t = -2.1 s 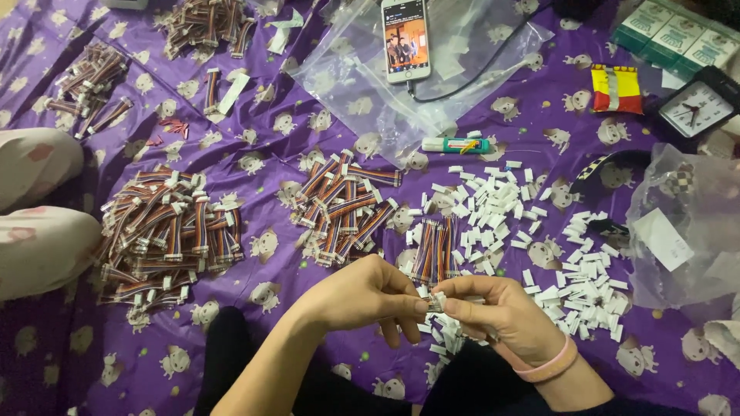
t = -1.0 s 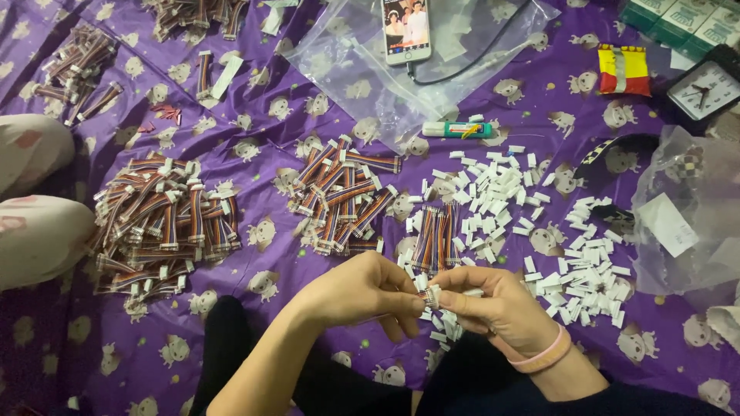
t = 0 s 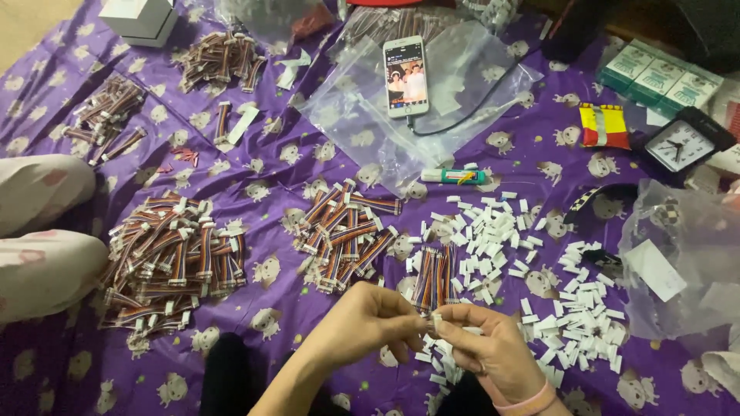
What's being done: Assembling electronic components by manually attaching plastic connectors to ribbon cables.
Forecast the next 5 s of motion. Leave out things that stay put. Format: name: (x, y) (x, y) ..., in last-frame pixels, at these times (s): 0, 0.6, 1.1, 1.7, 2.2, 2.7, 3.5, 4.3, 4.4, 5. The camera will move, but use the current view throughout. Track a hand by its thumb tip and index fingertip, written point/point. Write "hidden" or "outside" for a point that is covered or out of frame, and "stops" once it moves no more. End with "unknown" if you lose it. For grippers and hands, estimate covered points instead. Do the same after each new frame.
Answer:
multicolored ribbon cable: (419, 324) (414, 328) (416, 331) (415, 332) (419, 327) (424, 321) (440, 305) (358, 238) (344, 227) (344, 227)
white plastic connector: (437, 320) (438, 321) (436, 326) (434, 330) (433, 325) (435, 323) (451, 308) hidden hidden hidden
left hand: (424, 329)/(421, 337) (417, 312)/(418, 330) (421, 332)/(422, 349) (420, 343)/(414, 356) (420, 337)/(411, 353) (422, 331)/(414, 347) (432, 316)/(428, 319) (381, 257)/(381, 248) (421, 286)/(411, 288) (426, 278)/(435, 258)
right hand: (444, 326)/(433, 318) (449, 323)/(435, 314) (444, 329)/(433, 321) (440, 332)/(429, 324) (438, 331)/(427, 323) (438, 331)/(430, 319) (456, 315)/(447, 308) (441, 301)/(458, 316) (431, 301)/(447, 307) (446, 304)/(430, 302)

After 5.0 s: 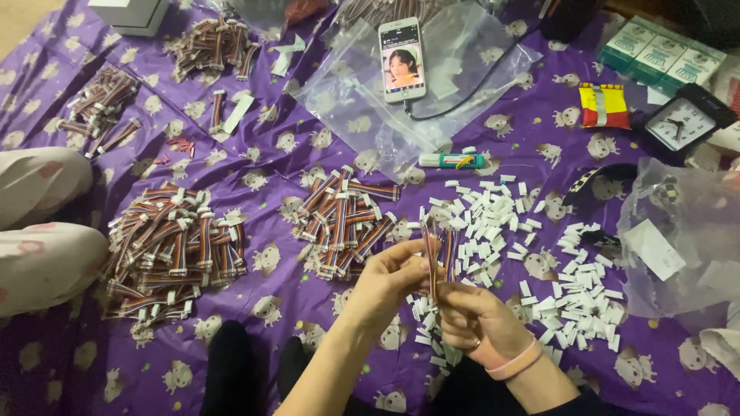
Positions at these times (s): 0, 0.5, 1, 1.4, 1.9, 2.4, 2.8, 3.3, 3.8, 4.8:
multicolored ribbon cable: (431, 263) (430, 265) (422, 325) (426, 321) (429, 303) (415, 306) (415, 311) (412, 310) (418, 322) (413, 319)
white plastic connector: hidden hidden hidden hidden (450, 284) (437, 295) (436, 301) (435, 303) (441, 316) (438, 314)
left hand: (427, 266)/(437, 246) (442, 287)/(432, 309) (441, 293)/(456, 300) (448, 305)/(454, 312) (440, 298)/(448, 302) (427, 303)/(437, 309) (428, 311)/(436, 317) (425, 311)/(434, 317) (433, 327)/(435, 337) (425, 324)/(417, 337)
right hand: (448, 292)/(432, 290) (442, 309)/(446, 327) (470, 276)/(448, 285) (447, 285)/(439, 294) (469, 272)/(447, 270) (451, 294)/(434, 291) (449, 301)/(434, 288) (442, 317)/(430, 308) (445, 320)/(429, 316) (448, 318)/(435, 307)

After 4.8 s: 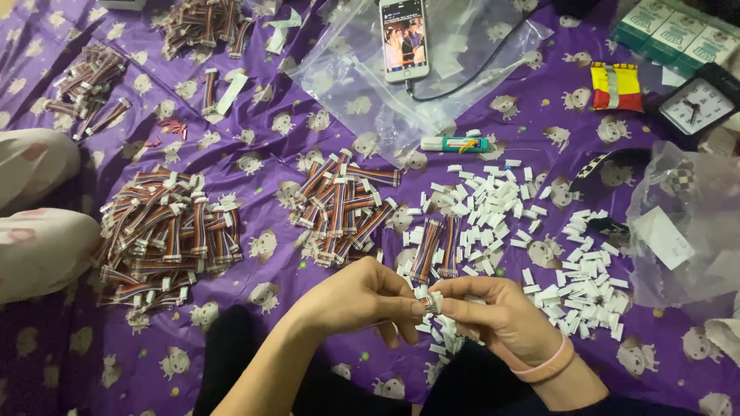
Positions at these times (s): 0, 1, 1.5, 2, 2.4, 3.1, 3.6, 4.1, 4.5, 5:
multicolored ribbon cable: (410, 307) (401, 316) (412, 317) (417, 313) (412, 303) (410, 306) (413, 302) (413, 302) (413, 299) (424, 288)
white plastic connector: (436, 302) (437, 306) (437, 311) (434, 302) (431, 297) (435, 298) (434, 296) (431, 298) (434, 299) (440, 287)
left hand: (422, 313)/(414, 327) (420, 316)/(416, 329) (424, 323)/(417, 333) (426, 320)/(418, 334) (426, 317)/(423, 316) (416, 291)/(413, 308) (421, 308)/(410, 332) (423, 311)/(408, 328) (420, 311)/(414, 326) (421, 289)/(419, 296)

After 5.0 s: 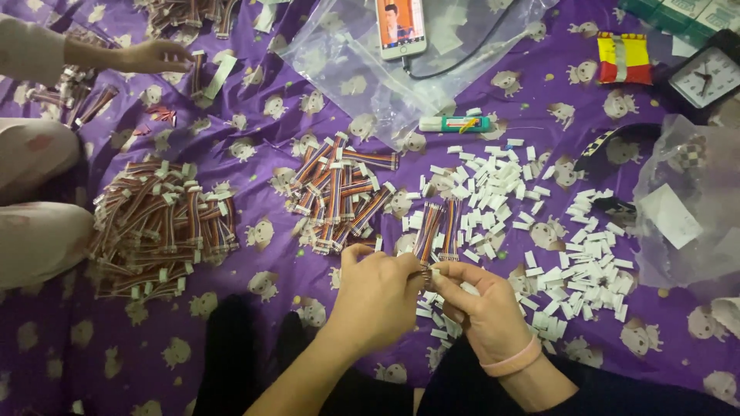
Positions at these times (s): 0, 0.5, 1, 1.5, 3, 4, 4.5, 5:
multicolored ribbon cable: (419, 276) (320, 185) stops
multicolored ribbon cable: hidden (426, 229) (427, 236) (419, 238) (412, 262) (403, 285) (403, 285) (405, 291)
white plastic connector: hidden hidden hidden hidden (440, 254) (423, 280) (426, 282) (429, 285)
left hand: (416, 277)/(414, 284) (426, 257)/(399, 250) (438, 256)/(430, 273) (434, 259)/(446, 260) (418, 261)/(429, 265) (411, 287)/(415, 298) (411, 285)/(416, 296) (417, 295)/(421, 303)
right hand: (439, 281)/(430, 272) (457, 253)/(443, 256) (429, 279)/(435, 296) (435, 279)/(446, 302) (460, 257)/(443, 242) (435, 283)/(422, 266) (429, 282)/(415, 277) (433, 295)/(420, 284)

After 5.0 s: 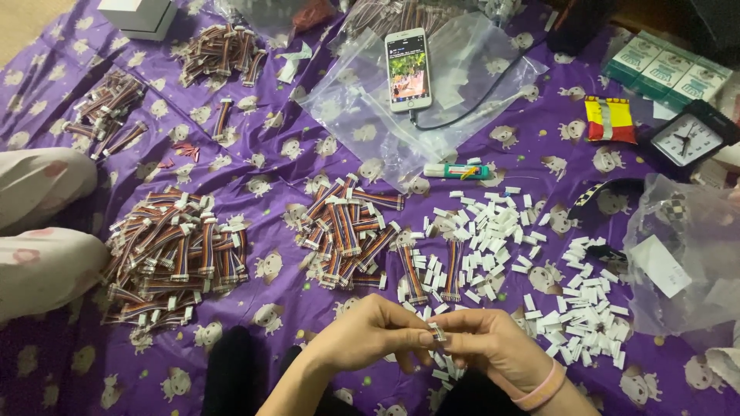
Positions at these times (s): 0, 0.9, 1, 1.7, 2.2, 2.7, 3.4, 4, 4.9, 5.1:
multicolored ribbon cable: (416, 336) (417, 338) (417, 338) (414, 336) (415, 336) (415, 337) (417, 330) (422, 337) (419, 323) (421, 321)
left hand: (430, 341)/(433, 350) (428, 344)/(429, 355) (426, 343)/(426, 354) (427, 342)/(424, 354) (424, 339)/(425, 350) (423, 342)/(419, 352) (431, 344)/(425, 355) (429, 324)/(429, 340) (423, 333)/(416, 348) (429, 333)/(417, 351)

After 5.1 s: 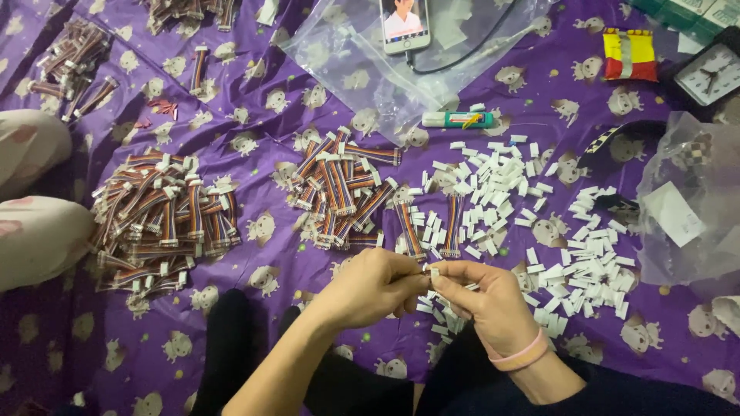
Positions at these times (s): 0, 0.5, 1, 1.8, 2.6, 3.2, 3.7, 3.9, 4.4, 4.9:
multicolored ribbon cable: (416, 275) (423, 270) (358, 162) stops
multicolored ribbon cable: (409, 230) (409, 230) (410, 229) (431, 236) (429, 320) (418, 273) (408, 286) (413, 296) stops
white plastic connector: hidden hidden hidden hidden hidden (455, 289) (430, 279) (435, 287) stops
left hand: (425, 287)/(413, 306) (424, 273)/(417, 282) (414, 230)/(395, 237) (440, 262)/(454, 267) (457, 285)/(469, 298) (425, 282)/(427, 293) (420, 284)/(420, 301) (424, 301)/(423, 314) (421, 306)/(416, 316) (416, 292)/(412, 308)
right hand: (439, 283)/(431, 273) (445, 278)/(436, 267) (469, 244)/(460, 238) (444, 282)/(435, 292) (455, 265)/(446, 271) (455, 270)/(438, 248) (437, 287)/(420, 287) (439, 285)/(430, 296) (446, 290)/(430, 275) (449, 288)/(434, 273)

